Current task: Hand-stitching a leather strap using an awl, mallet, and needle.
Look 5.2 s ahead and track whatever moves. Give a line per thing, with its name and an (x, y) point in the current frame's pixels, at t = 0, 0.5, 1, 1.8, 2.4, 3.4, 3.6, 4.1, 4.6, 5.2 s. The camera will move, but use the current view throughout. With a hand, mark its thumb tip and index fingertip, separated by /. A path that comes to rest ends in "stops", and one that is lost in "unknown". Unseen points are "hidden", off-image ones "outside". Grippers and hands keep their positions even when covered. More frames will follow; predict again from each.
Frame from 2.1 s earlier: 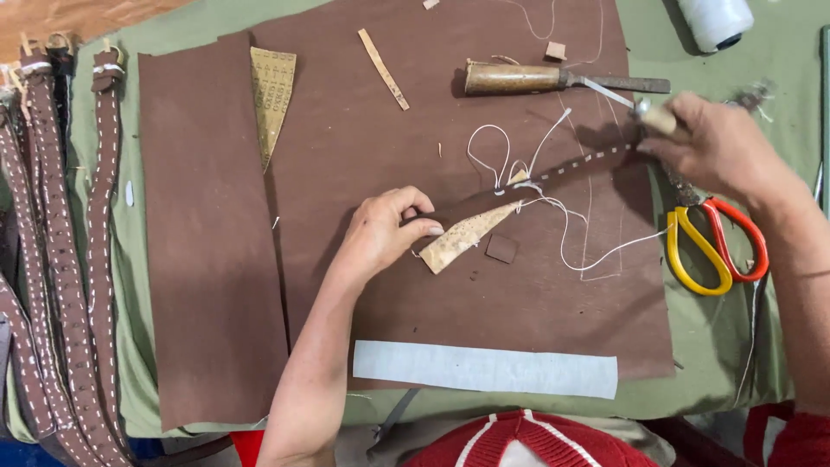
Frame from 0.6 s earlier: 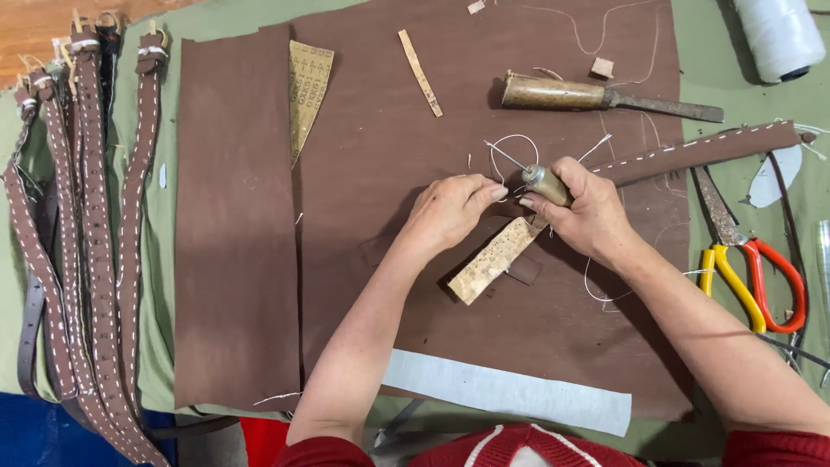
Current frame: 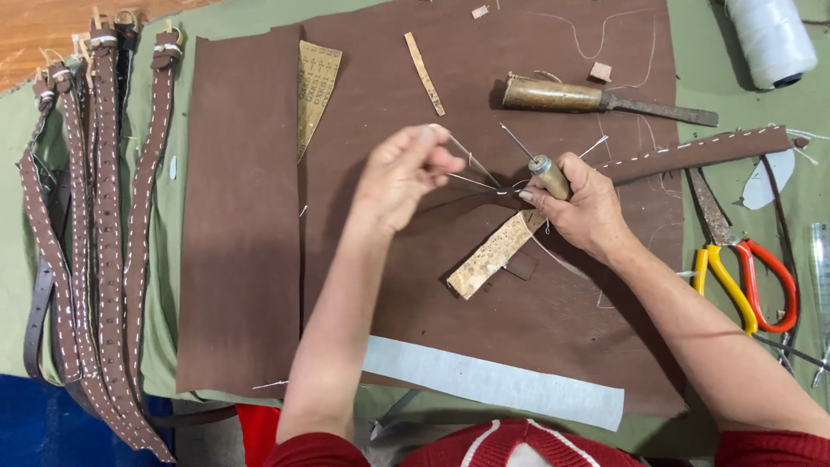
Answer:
brown leather strap with white stitching: (617, 171) (615, 171) (613, 174) (620, 173) (620, 173) (580, 181) (579, 181) (576, 181) (575, 183) (573, 174)
wooden-handled awl: (546, 173) (545, 172) (546, 172) (547, 177) (550, 173) (623, 153) (569, 214) (545, 241) (538, 238) (538, 235)
long white thread: (469, 178) (364, 172) (333, 227) stops
left hand: (437, 136)/(444, 136) (218, 132)/(226, 129) (57, 225)/outside (496, 181)/(500, 181) (472, 171)/(472, 173) (495, 198)/(489, 191) (495, 200)/(490, 189) (491, 204)/(491, 185) (493, 206)/(493, 186) (494, 192)/(498, 179)
right hand: (523, 192)/(542, 184) (525, 192)/(552, 187) (528, 193)/(557, 193) (530, 193)/(549, 186) (529, 190)/(550, 186) (610, 157)/(609, 163) (567, 233)/(580, 215) (540, 254)/(543, 222) (532, 255)/(536, 223) (531, 252)/(538, 220)

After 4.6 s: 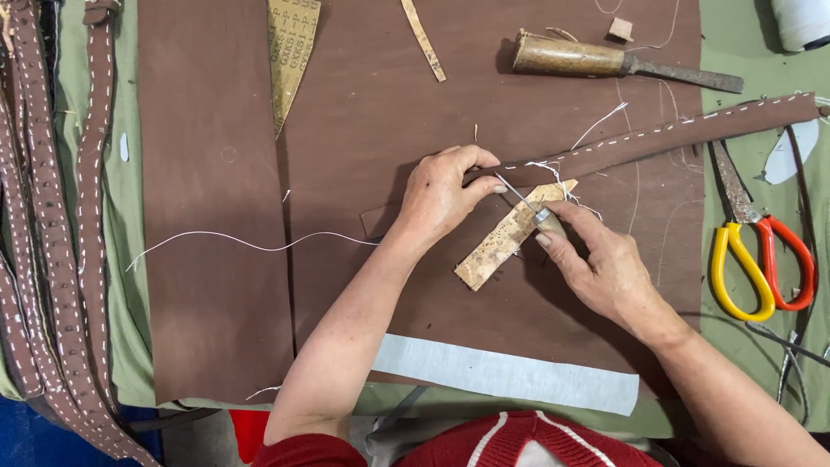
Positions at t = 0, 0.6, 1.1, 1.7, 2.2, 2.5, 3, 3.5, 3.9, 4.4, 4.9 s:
brown leather strap with white stitching: (586, 160) (587, 150) (571, 135) (589, 146) (605, 173) (605, 175) (607, 173) (605, 174) (602, 163) (597, 155) (596, 146)
wooden-handled awl: (547, 222) (547, 218) (516, 183) (527, 194) (534, 203) (536, 205) (535, 202) (538, 204) (536, 200) stops
long white thread: (318, 233) (318, 233) (318, 233) (318, 233) (330, 227) (335, 226) (334, 226) (328, 233) (326, 233) (327, 208) (331, 202)
left hand: (495, 186)/(495, 164) (498, 172)/(503, 157) (498, 143)/(511, 142) (512, 163)/(526, 163) (520, 174)/(523, 187) (526, 181)/(525, 190) (525, 180)/(529, 194) (529, 178)/(532, 194) (526, 180)/(532, 194) (519, 169)/(526, 181) (512, 167)/(529, 174)
right hand: (540, 241)/(544, 205) (539, 237)/(546, 201) (504, 199)/(513, 159) (537, 141)/(517, 207) (542, 152)/(533, 225) (541, 156)/(540, 231) (547, 160)/(549, 232) (560, 159)/(538, 213) (553, 166)/(529, 202) (552, 159)/(533, 191) (555, 159)/(538, 185)

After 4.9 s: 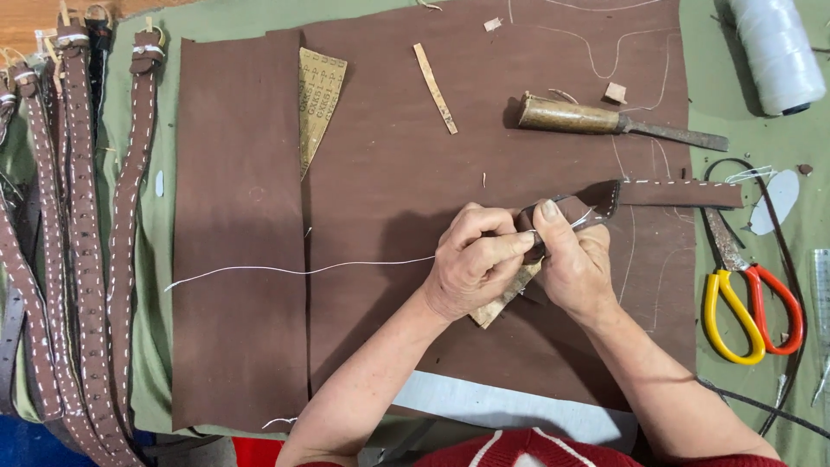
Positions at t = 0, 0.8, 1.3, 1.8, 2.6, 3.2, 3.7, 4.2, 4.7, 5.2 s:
brown leather strap with white stitching: (590, 213) (590, 213) (579, 212) (584, 211) (570, 201) (568, 197) (562, 211) (566, 209) (581, 239) (580, 259)
wooden-handled awl: (536, 249) (536, 249) (531, 253) (532, 249) (520, 242) (515, 239) (504, 244) (525, 262) (526, 271) (529, 290)
long white thread: (350, 262) (349, 264) (339, 276) (340, 268) (337, 271) (336, 256) (341, 274) stops
left hand: (514, 231)/(530, 240) (521, 235)/(533, 241) (516, 236)/(528, 240) (514, 232)/(526, 236) (502, 228)/(511, 230) (497, 221)/(504, 222) (479, 212)/(477, 205) (489, 239)/(480, 226) (487, 240)/(481, 229) (490, 244)/(480, 233)
right hand: (553, 217)/(538, 240) (556, 210)/(541, 232) (545, 203)/(530, 241) (553, 203)/(541, 229) (528, 199)/(511, 226) (528, 197)/(516, 214) (506, 251)/(507, 242) (518, 273)/(531, 248) (536, 272)/(532, 282) (540, 273)/(509, 300)

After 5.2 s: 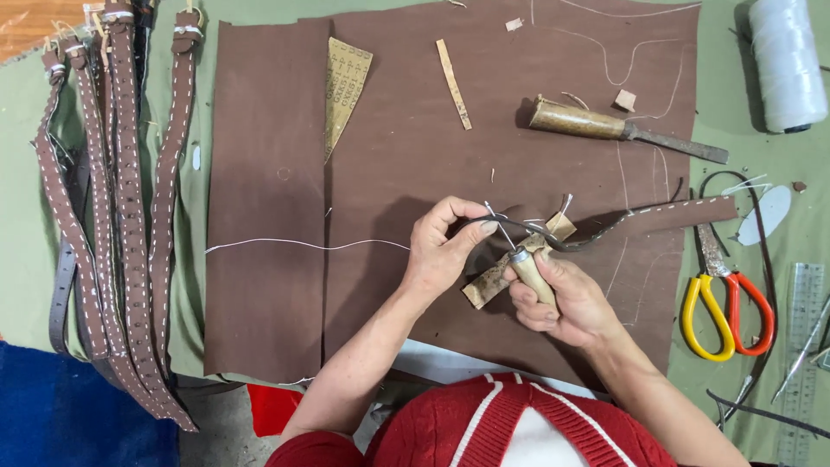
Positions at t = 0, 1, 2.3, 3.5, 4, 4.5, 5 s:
brown leather strap with white stitching: (573, 243) (567, 240) (571, 240) (582, 222) (578, 226) (589, 220) (601, 210)
wooden-handled awl: (527, 267) (525, 273) (528, 277) (554, 256) (547, 264) (558, 248) (567, 235)
long white thread: (363, 241) (363, 241) (375, 246) (365, 271) (416, 278) (437, 286) (396, 273)
left hand: (495, 224)/(487, 214) (494, 235)/(486, 219) (482, 226)/(489, 228) (508, 198)/(511, 198) (512, 201)/(510, 201) (532, 210)/(533, 204) (534, 223)/(535, 222)
right hand: (538, 253)/(508, 275) (541, 270)/(516, 280) (536, 281)/(519, 291) (566, 254)/(538, 274) (556, 269)/(539, 280) (561, 257)/(559, 248) (577, 241)/(557, 236)

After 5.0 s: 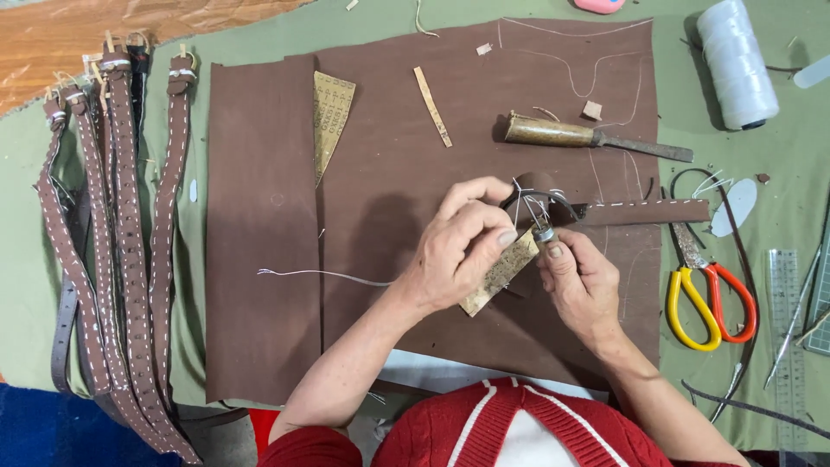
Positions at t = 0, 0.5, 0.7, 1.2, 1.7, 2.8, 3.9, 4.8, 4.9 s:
brown leather strap with white stitching: (568, 211) (556, 211) (556, 209) (559, 219) (567, 238) (568, 238) (562, 231) (551, 219) (552, 208)
wooden-handled awl: (546, 239) (529, 252) (530, 250) (526, 253) (527, 262) (527, 276) (537, 274) (542, 257) (542, 262)
long white thread: (385, 284) (432, 290) (396, 271) (400, 270) (401, 272) (407, 275) (396, 271) stops
left hand: (509, 228)/(510, 227) (431, 186)/(446, 192) (450, 196)/(456, 188) (495, 218)/(493, 201) (503, 217)/(490, 212) (494, 219)/(486, 225) (497, 235)/(510, 212) (488, 215)/(512, 205) (492, 213)/(514, 201)
right hand: (555, 243)/(537, 241) (541, 256)/(524, 259) (542, 256)/(525, 255) (538, 257)/(520, 266) (543, 247)/(524, 270) (543, 264)/(511, 281) (551, 262)/(529, 279) (538, 269)/(543, 253) (551, 261)/(537, 264)

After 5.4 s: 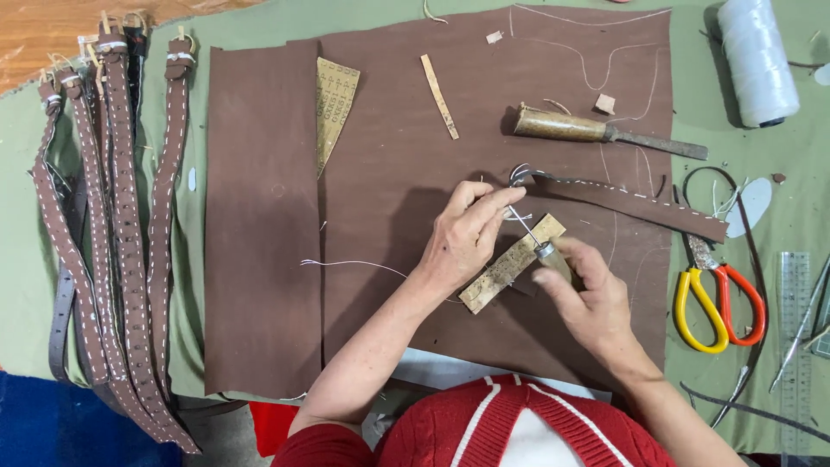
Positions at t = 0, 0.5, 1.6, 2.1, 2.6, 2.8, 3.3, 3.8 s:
brown leather strap with white stitching: (558, 187) (561, 182) (560, 180) (564, 177) (562, 162) stops
left hand: (503, 209)/(520, 193) (501, 207)/(524, 195) (506, 214)/(522, 194) (500, 209)/(512, 176) (499, 221)/(524, 213) (495, 216)/(515, 203) (496, 214)/(515, 198) (501, 216)/(526, 206)
right hand: (541, 271)/(551, 245) (553, 256)/(537, 273) (561, 264)/(540, 277) (546, 275)/(541, 257) (544, 276)/(542, 258) (540, 274)/(543, 259) (544, 274)/(544, 256) (532, 273)/(545, 238)

